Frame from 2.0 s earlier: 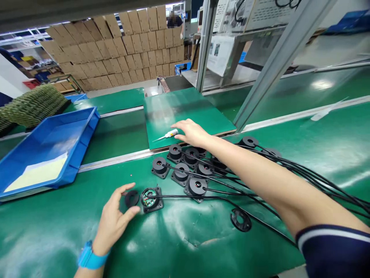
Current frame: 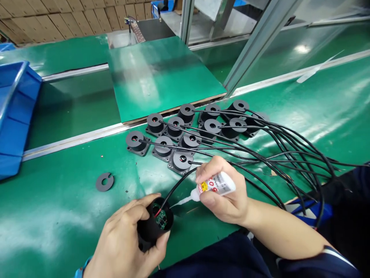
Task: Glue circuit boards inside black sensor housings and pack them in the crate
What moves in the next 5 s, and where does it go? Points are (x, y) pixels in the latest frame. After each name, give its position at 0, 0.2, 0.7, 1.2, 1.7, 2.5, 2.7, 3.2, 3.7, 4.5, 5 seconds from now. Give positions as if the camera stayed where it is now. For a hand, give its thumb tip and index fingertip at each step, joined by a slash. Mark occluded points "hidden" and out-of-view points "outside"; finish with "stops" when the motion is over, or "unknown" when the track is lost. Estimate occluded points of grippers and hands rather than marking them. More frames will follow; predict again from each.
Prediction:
black sensor housing with circuit board and cable: (155, 222) (155, 224) (154, 223) (153, 223) (153, 224) (155, 219) (156, 219) (157, 218) (157, 218) (160, 199) (163, 197)
small white glue bottle: (214, 186) (213, 195) (209, 199) (207, 205) (218, 205) (213, 214) (213, 214) (213, 215) (215, 218) (221, 126) (164, 87)
left hand: (160, 224)/(150, 217) (160, 226)/(149, 220) (160, 226)/(147, 220) (158, 227)/(147, 219) (157, 226)/(149, 222) (154, 222)/(150, 228) (153, 220)/(152, 229) (155, 220)/(151, 231) (156, 221)/(149, 234) (167, 203)/(155, 186) (159, 210)/(146, 194)
right hand: (198, 198)/(199, 186) (194, 216)/(197, 194) (189, 218)/(194, 197) (184, 225)/(191, 204) (193, 229)/(195, 203) (190, 236)/(190, 210) (191, 237)/(190, 211) (191, 237)/(194, 213) (196, 239)/(194, 214) (227, 118)/(212, 115) (155, 86)/(158, 86)

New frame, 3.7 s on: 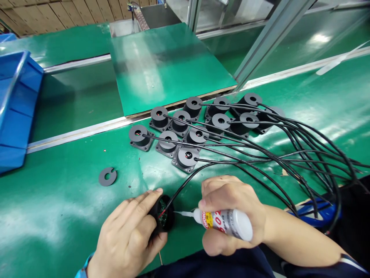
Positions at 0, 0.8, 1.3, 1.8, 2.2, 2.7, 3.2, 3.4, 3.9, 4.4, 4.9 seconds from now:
black sensor housing with circuit board and cable: (160, 215) (164, 196) (166, 194) (166, 194) (169, 190) (169, 189) (171, 190) (172, 190) (173, 188) (173, 188) (167, 192)
small white glue bottle: (225, 222) (233, 120) (168, 78) stops
dark notched foam ring: (108, 176) (108, 176) (108, 176) (115, 174) (180, 234) (177, 232) (174, 207) (172, 197) (171, 193) (170, 192) (171, 189)
left hand: (159, 218)/(152, 232) (170, 200)/(158, 183) (162, 208)/(149, 190) (122, 187)/(113, 167) (189, 246)/(174, 211) (177, 230)/(170, 211) unknown
right hand: (206, 247)/(202, 216) (243, 109)/(223, 107) (160, 76)/(163, 77) (182, 179)/(178, 172) (192, 181)/(188, 182) (200, 192)/(190, 188) (203, 190)/(190, 186) (205, 191)/(190, 186) (208, 191)/(191, 186) (205, 194)/(191, 189) (170, 211)/(168, 175)

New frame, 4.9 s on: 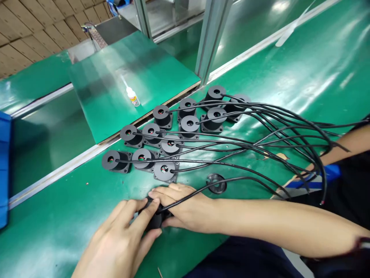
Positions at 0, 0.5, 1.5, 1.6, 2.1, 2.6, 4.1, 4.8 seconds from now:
black sensor housing with circuit board and cable: (154, 214) (151, 214) (151, 213) (152, 215) (159, 243) (158, 244) outside (166, 241)
dark notched foam ring: (153, 214) (151, 213) (152, 213) (151, 216) (143, 230) (147, 221) hidden (156, 223)
left hand: (162, 230)/(158, 203) (157, 227)/(155, 202) (160, 227)/(155, 202) (159, 225)/(156, 201) (134, 243)/(136, 189) (158, 244)/(150, 233) outside (153, 247)/(153, 197)
right hand: (162, 232)/(152, 194) (159, 228)/(150, 197) (159, 226)/(149, 197) (159, 226)/(148, 194) (162, 252)/(147, 218) (156, 264)/(150, 220) outside/(145, 241) outside/(155, 209)

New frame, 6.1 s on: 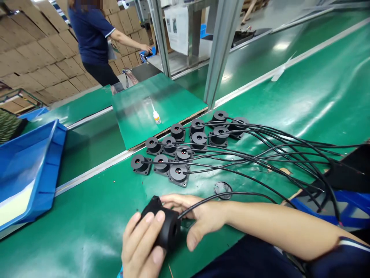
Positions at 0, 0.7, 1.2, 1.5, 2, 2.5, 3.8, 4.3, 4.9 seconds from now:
black sensor housing with circuit board and cable: (162, 225) (165, 225) (172, 232) (163, 220) (153, 186) stops
dark notched foam ring: (174, 230) (169, 225) (169, 212) (163, 212) (150, 183) stops
dark notched foam ring: (223, 190) (223, 190) (223, 190) (223, 190) (214, 235) (205, 267) (85, 217) (81, 209) (81, 209)
left hand: (165, 235)/(164, 241) (168, 229)/(167, 227) (171, 224)/(161, 190) (171, 225)/(159, 189) (154, 197)/(137, 177) outside (83, 236)/(82, 231) (137, 250)/(136, 233) (155, 201)/(136, 178)
right hand: (195, 271)/(154, 204) (185, 251)/(169, 223) (184, 264)/(174, 216) (184, 240)/(176, 208) (216, 232)/(193, 215) (234, 271)/(195, 230) (192, 271)/(178, 241) unknown

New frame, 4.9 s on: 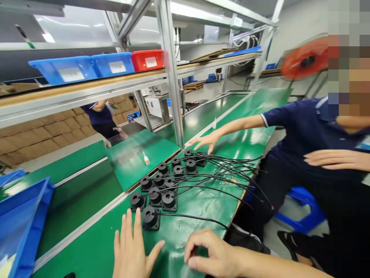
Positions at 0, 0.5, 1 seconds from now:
black sensor housing with circuit board and cable: (151, 218) (141, 219) (136, 205)
dark notched foam ring: (149, 215) (141, 207) (136, 201)
left hand: (154, 235)/(137, 211) (141, 214)/(139, 195) (134, 208)/(129, 196)
right hand: (188, 267)/(185, 266) (193, 208)/(194, 212) (144, 185)/(139, 182)

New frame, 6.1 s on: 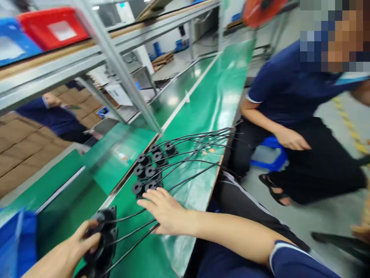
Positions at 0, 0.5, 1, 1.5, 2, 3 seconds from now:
bunch of black cabled sensor housings: (101, 243) (205, 195) (330, 137) outside outside outside
right hand: (149, 233)/(138, 202) (230, 229)/(233, 221) outside outside outside outside

